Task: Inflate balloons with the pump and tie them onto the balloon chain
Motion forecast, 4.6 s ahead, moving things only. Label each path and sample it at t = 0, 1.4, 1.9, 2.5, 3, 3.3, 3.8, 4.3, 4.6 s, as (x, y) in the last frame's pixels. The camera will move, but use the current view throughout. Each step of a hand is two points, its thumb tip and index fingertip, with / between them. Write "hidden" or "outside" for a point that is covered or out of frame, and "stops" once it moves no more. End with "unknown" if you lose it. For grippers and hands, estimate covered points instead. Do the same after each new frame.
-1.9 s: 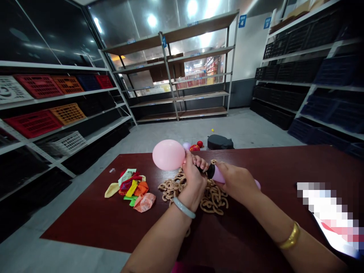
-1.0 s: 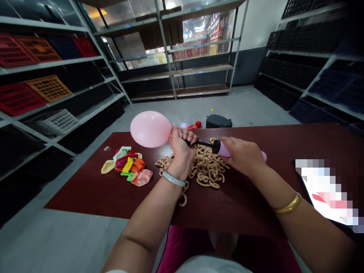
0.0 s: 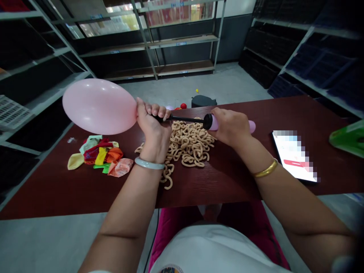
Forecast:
pink balloon: (100, 107) (138, 107) (81, 100) (135, 106) (91, 93) (78, 103) (126, 108) (57, 103) (104, 103)
pink and black hand pump: (219, 123) (214, 132) (214, 126) (216, 129) (216, 126) (222, 124) (214, 131) (215, 125) (216, 128)
left hand: (139, 97)/(150, 113) (173, 106)/(183, 122) (133, 95)/(139, 112) (172, 102)/(179, 120) (145, 93)/(150, 112) (132, 93)/(139, 112) (172, 104)/(180, 121) (127, 93)/(134, 111) (154, 98)/(163, 117)
right hand: (207, 129)/(213, 115) (200, 135)/(205, 121) (203, 132)/(207, 120) (202, 132)/(204, 120) (202, 132)/(204, 119) (206, 129)/(210, 116) (199, 135)/(201, 119) (203, 130)/(208, 116) (202, 132)/(207, 117)

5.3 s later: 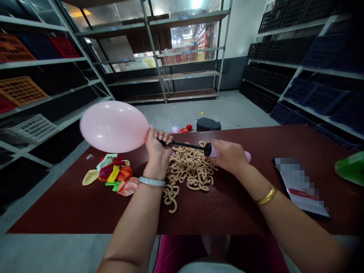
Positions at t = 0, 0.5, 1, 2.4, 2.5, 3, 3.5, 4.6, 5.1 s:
pink balloon: (115, 127) (144, 132) (134, 130) (105, 130) (99, 128) (146, 134) (117, 124) (116, 131) (126, 137)
pink and black hand pump: (218, 152) (218, 154) (216, 152) (219, 150) (220, 151) (217, 155) (219, 151) (220, 149) (224, 144)
left hand: (155, 125)/(157, 138) (178, 131)/(183, 144) (170, 129)/(172, 141) (152, 124)/(154, 137) (150, 123)/(152, 136) (182, 132)/(187, 145) (159, 125)/(160, 138) (162, 125)/(166, 139) (165, 127)/(172, 140)
right hand: (207, 155)/(210, 144) (205, 158)/(208, 144) (206, 157)/(208, 145) (207, 155)/(212, 145) (208, 154)/(213, 144) (205, 157)/(207, 144) (207, 155)/(212, 145) (207, 152)/(212, 141) (209, 148)/(213, 137)

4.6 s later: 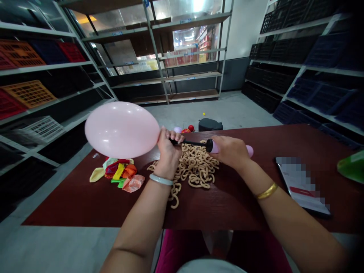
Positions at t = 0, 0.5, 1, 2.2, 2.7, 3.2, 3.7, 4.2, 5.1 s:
pink balloon: (122, 130) (131, 135) (141, 127) (142, 129) (144, 129) (121, 133) (165, 112) (237, 104) (186, 94)
pink and black hand pump: (221, 147) (223, 144) (212, 148) (214, 152) (212, 153) (224, 144) (243, 151) (246, 152) (246, 152)
left hand: (165, 124)/(169, 137) (168, 126)/(174, 138) (178, 128)/(184, 140) (180, 130)/(186, 142) (179, 131)/(182, 141) (155, 128)/(161, 136) (192, 131)/(189, 143) (215, 149)/(214, 156) (185, 127)/(184, 136)
right hand: (208, 150)/(213, 140) (210, 146)/(214, 135) (202, 150)/(207, 139) (200, 156)/(202, 140) (200, 156)/(198, 142) (211, 146)/(212, 133) (213, 142)/(215, 135) (212, 138)/(205, 135) (184, 123)/(184, 124)

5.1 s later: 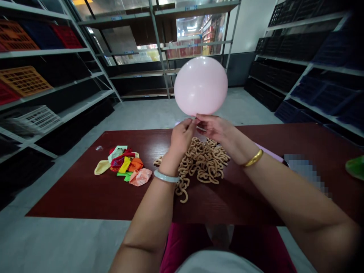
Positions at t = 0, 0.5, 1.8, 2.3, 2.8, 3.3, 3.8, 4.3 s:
pink balloon: (201, 86) hidden (195, 100) (204, 103) (226, 92) (206, 114) (214, 113) (206, 111)
tan chain link: hidden hidden hidden (186, 126) (191, 125) (200, 130) (211, 135) (214, 135)

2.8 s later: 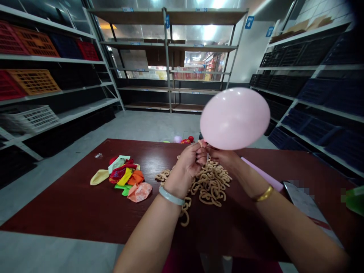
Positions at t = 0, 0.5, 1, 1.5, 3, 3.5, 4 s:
pink balloon: (234, 118) (214, 134) (222, 135) (214, 132) (217, 122) (213, 127) (211, 133)
tan chain link: (200, 143) (208, 149) (218, 154) (221, 155) (222, 154) (220, 157) (228, 156)
left hand: (206, 143)/(202, 146) (210, 146)/(213, 150) (217, 151)/(220, 151) (220, 151)/(225, 151) unknown
right hand: (206, 149)/(204, 148) (215, 155)/(212, 156) (223, 153)/(222, 152) (224, 152)/(223, 152) (228, 152)/(224, 153) (223, 155)/(223, 153) (231, 146)/(229, 148)

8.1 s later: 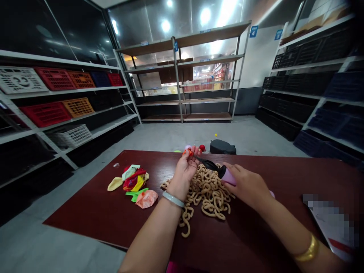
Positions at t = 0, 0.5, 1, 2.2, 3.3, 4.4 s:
pink and black hand pump: (234, 178) (236, 178) (237, 177) (227, 184) (236, 181) (225, 177)
orange balloon: (188, 153) (192, 154) (202, 154) (166, 159) (166, 157) (156, 150)
left hand: (190, 150)/(191, 149) (199, 151)/(200, 151) (210, 155)/(210, 154) (180, 143)/(179, 147) (185, 147)/(177, 142) (184, 145)/(182, 141)
right hand: (225, 181)/(224, 163) (226, 180)/(226, 164) (229, 179)/(228, 163) (220, 187)/(216, 166) (231, 182)/(225, 165) (231, 184)/(230, 172)

